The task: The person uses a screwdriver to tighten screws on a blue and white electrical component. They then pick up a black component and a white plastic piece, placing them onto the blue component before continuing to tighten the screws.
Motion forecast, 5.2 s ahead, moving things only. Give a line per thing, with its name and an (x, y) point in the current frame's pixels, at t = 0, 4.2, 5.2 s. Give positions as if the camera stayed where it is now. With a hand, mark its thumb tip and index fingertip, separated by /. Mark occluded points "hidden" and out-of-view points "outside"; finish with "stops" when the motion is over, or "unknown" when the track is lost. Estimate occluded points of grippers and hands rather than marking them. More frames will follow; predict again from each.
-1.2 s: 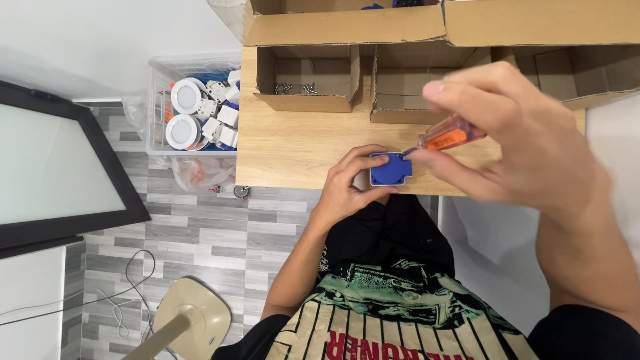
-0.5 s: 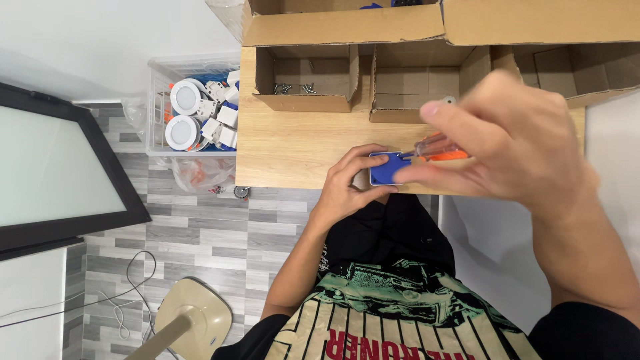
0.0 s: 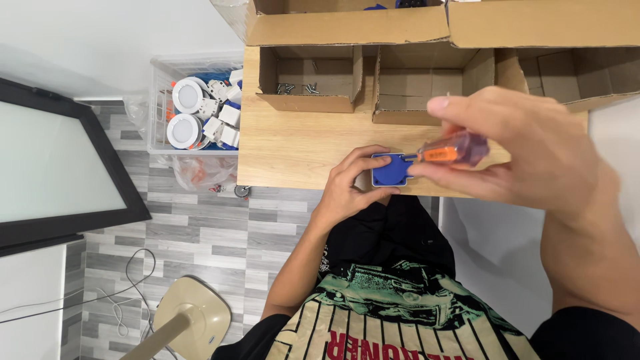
orange-handled screwdriver: (442, 152) hidden (400, 84)
left hand: (398, 193)/(389, 160) (397, 192)/(388, 159) (387, 185)/(371, 142)

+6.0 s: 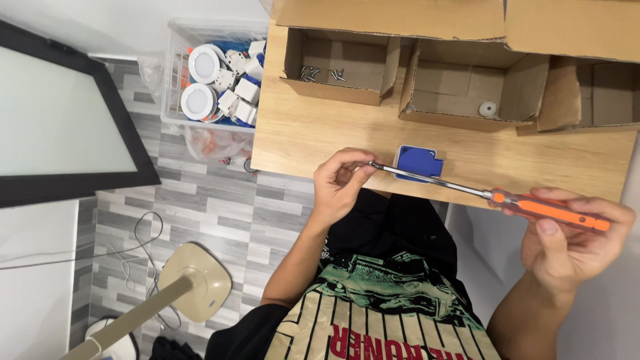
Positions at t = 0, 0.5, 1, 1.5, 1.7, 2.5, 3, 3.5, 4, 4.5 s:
orange-handled screwdriver: (512, 203) (537, 206) (540, 213) (569, 248) (539, 218) (492, 194) (495, 184) (493, 187) (492, 216) (487, 186)
blue and white electrical socket: (417, 164) (417, 164) (417, 164) (417, 164) (405, 167) (408, 171) stops
small silver screw: (372, 163) (389, 173) (391, 187) (430, 207) (419, 186) (423, 166) (427, 164) (428, 159) (428, 173) (431, 162)
left hand: (373, 168)/(371, 158) (393, 174)/(389, 164) (385, 188)/(384, 184) (406, 194)/(403, 153) (405, 186)/(406, 151) (400, 192)/(415, 153) (407, 193)/(415, 154) stops
right hand: (546, 218)/(580, 208) (575, 221)/(606, 199) (593, 235)/(574, 204) (616, 259)/(582, 232) (583, 249)/(563, 203) (465, 248)/(534, 182) (471, 223)/(534, 153) (474, 219)/(508, 167) (525, 225)/(473, 194) (481, 204)/(517, 205)

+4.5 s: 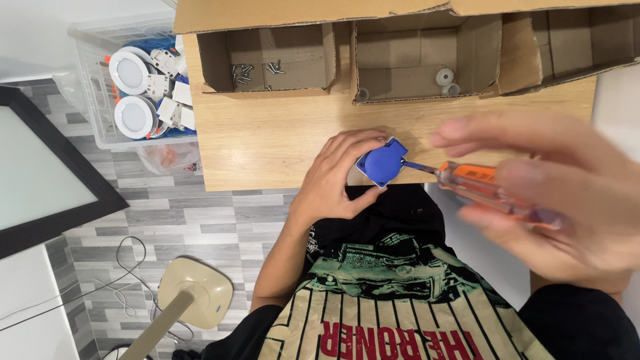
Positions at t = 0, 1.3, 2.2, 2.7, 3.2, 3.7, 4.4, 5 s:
orange-handled screwdriver: (470, 182) (482, 190) (465, 198) (467, 198) (469, 201) (461, 186) (469, 202) (465, 209)
right hand: (466, 204)/(507, 201) (514, 216)/(468, 168) (465, 224)/(460, 178) (483, 224)/(442, 181) (501, 214)/(448, 183) (482, 205)/(475, 186) (496, 213)/(452, 184) (489, 214)/(440, 188)

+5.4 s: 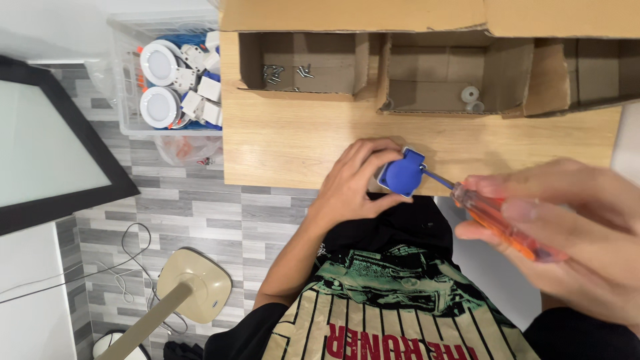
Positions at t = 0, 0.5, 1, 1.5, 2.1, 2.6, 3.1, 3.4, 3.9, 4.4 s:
orange-handled screwdriver: (482, 210) (529, 209) (467, 98) (389, 54) (442, 95) (517, 204) (494, 228) (498, 226) (484, 224) (524, 234)
small silver screw: hidden hidden hidden hidden (312, 56) (352, 158) (351, 204) (344, 204) (345, 205) (362, 228)
left hand: (410, 202)/(401, 156) (416, 193)/(401, 152) (415, 196)/(399, 153) (414, 187)/(402, 151) (413, 207)/(399, 151) (335, 188)/(335, 161) (351, 203)/(353, 200) (341, 207)/(340, 203) (342, 207)/(345, 203) (367, 235)/(367, 225)
right hand: (466, 238)/(504, 208) (548, 210)/(517, 199) (503, 112)/(525, 85) (395, 69)/(448, 45) (461, 113)/(533, 111) (549, 225)/(617, 227) (518, 241)/(574, 241) (521, 239)/(569, 232) (504, 235)/(545, 227) (552, 244)/(620, 236)

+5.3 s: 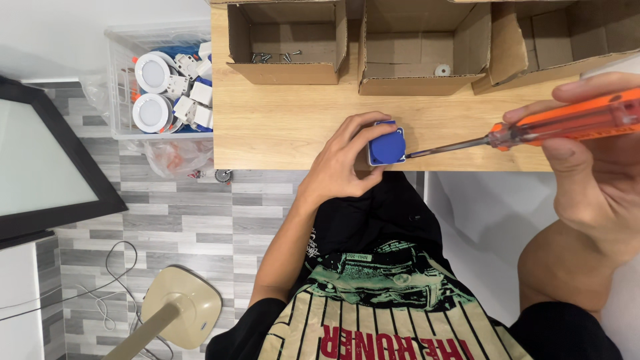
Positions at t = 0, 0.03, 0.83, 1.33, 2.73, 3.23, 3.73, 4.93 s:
orange-handled screwdriver: (525, 131) (525, 131) (497, 134) (497, 138) (494, 151) (488, 158) (485, 149) (478, 149)
left hand: (384, 163)/(394, 128) (384, 163)/(394, 128) (397, 167)/(392, 128) stops
right hand: (556, 125)/(552, 101) (553, 126)/(552, 100) (467, 159)/(578, 77) (468, 151)/(560, 74) (468, 173)/(540, 100) (502, 174)/(479, 135) (493, 167)/(536, 113) (440, 178)/(504, 114)

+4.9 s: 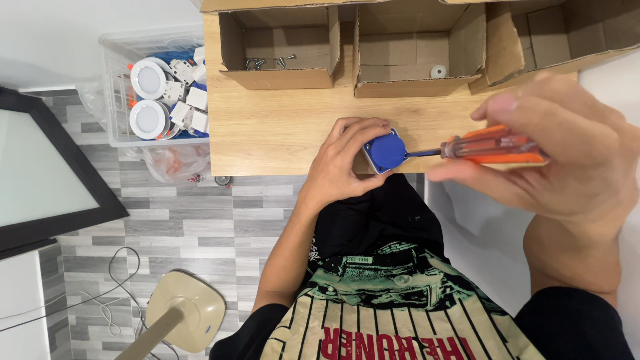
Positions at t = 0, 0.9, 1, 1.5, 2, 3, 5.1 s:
orange-handled screwdriver: (472, 147) (469, 163) (470, 158) (466, 168) (469, 156) (463, 161) (591, 195)
left hand: (394, 170)/(389, 130) (393, 171)/(388, 132) (393, 171)/(387, 133) (394, 170)/(388, 131) (394, 171)/(388, 131) (395, 171)/(387, 133) (402, 169)/(376, 135)
right hand: (435, 177)/(497, 111) (486, 175)/(510, 130) (468, 182)/(505, 127) (495, 180)/(505, 137) (486, 172)/(510, 128) (454, 184)/(482, 153) (574, 188)/(583, 203)

